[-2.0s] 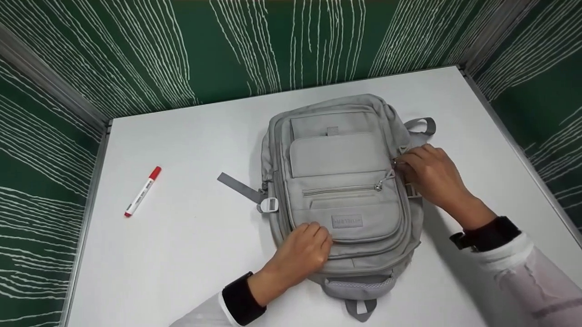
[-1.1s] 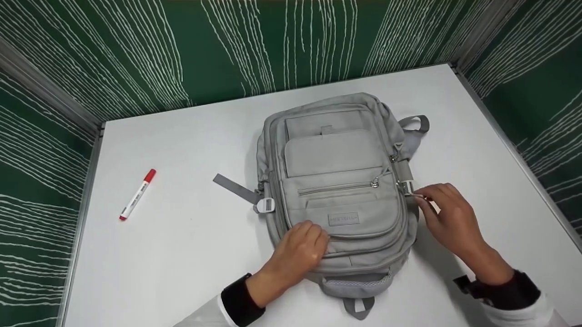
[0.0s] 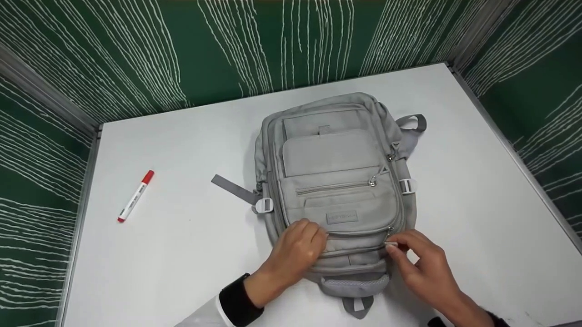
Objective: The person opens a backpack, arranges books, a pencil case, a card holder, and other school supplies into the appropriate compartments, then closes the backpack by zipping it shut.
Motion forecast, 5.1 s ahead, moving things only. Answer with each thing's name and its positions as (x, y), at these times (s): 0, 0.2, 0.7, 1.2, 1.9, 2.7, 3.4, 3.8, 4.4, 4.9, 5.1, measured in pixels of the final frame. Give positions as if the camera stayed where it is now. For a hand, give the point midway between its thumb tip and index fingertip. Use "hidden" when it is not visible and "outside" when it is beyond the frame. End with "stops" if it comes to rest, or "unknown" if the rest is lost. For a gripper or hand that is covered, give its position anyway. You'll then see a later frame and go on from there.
left hand: (335, 231) (335, 231) (334, 232) (344, 242) (351, 252) (341, 252) (296, 239) (280, 211) (277, 181) (270, 182) (253, 188)
right hand: (399, 246) (383, 251) (347, 255) (343, 251) (347, 259) (376, 232) (381, 230) (383, 228) (386, 231) (387, 227) (385, 224)

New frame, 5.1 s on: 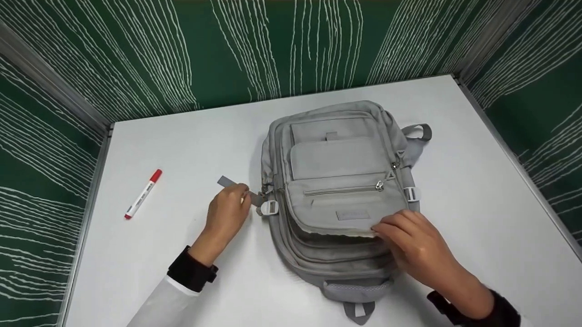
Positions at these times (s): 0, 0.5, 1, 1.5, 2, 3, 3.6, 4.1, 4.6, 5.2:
white marker with red cap: (144, 193) (144, 193) (146, 191) (147, 190) (196, 182) (308, 225) hidden hidden hidden hidden
left hand: (259, 190) (192, 182) (159, 197) (156, 202) (204, 186) (299, 226) (323, 225) (329, 224) (325, 184) (327, 178)
right hand: (389, 229) (389, 220) (390, 216) (389, 213) (390, 209) (390, 206) (388, 209) (387, 211) (383, 213) (379, 214)

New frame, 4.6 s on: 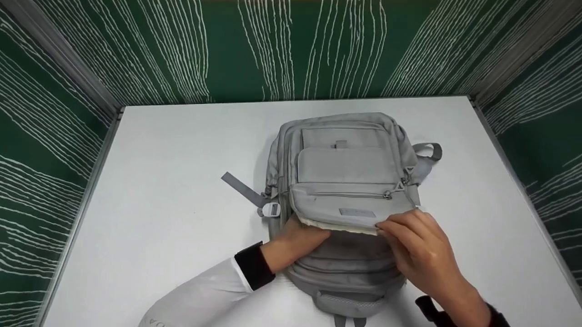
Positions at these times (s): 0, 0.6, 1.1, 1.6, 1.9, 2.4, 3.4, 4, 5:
right hand: (391, 227) (388, 228) (389, 229) (388, 235) (387, 238) (385, 244) (379, 252) (376, 254) (375, 261)

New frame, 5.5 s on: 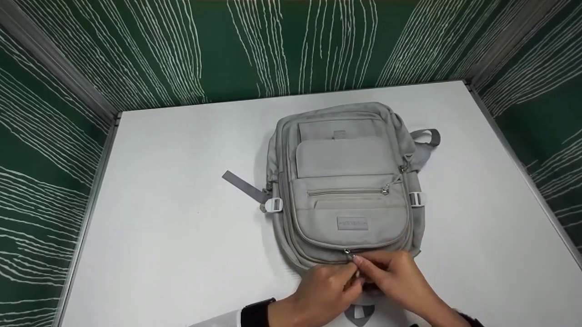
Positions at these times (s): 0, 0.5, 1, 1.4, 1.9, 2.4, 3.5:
left hand: (368, 276) (347, 248) (330, 245) stops
right hand: (366, 261) (367, 264) (371, 263) (396, 256) (421, 246) (429, 228) (424, 175)

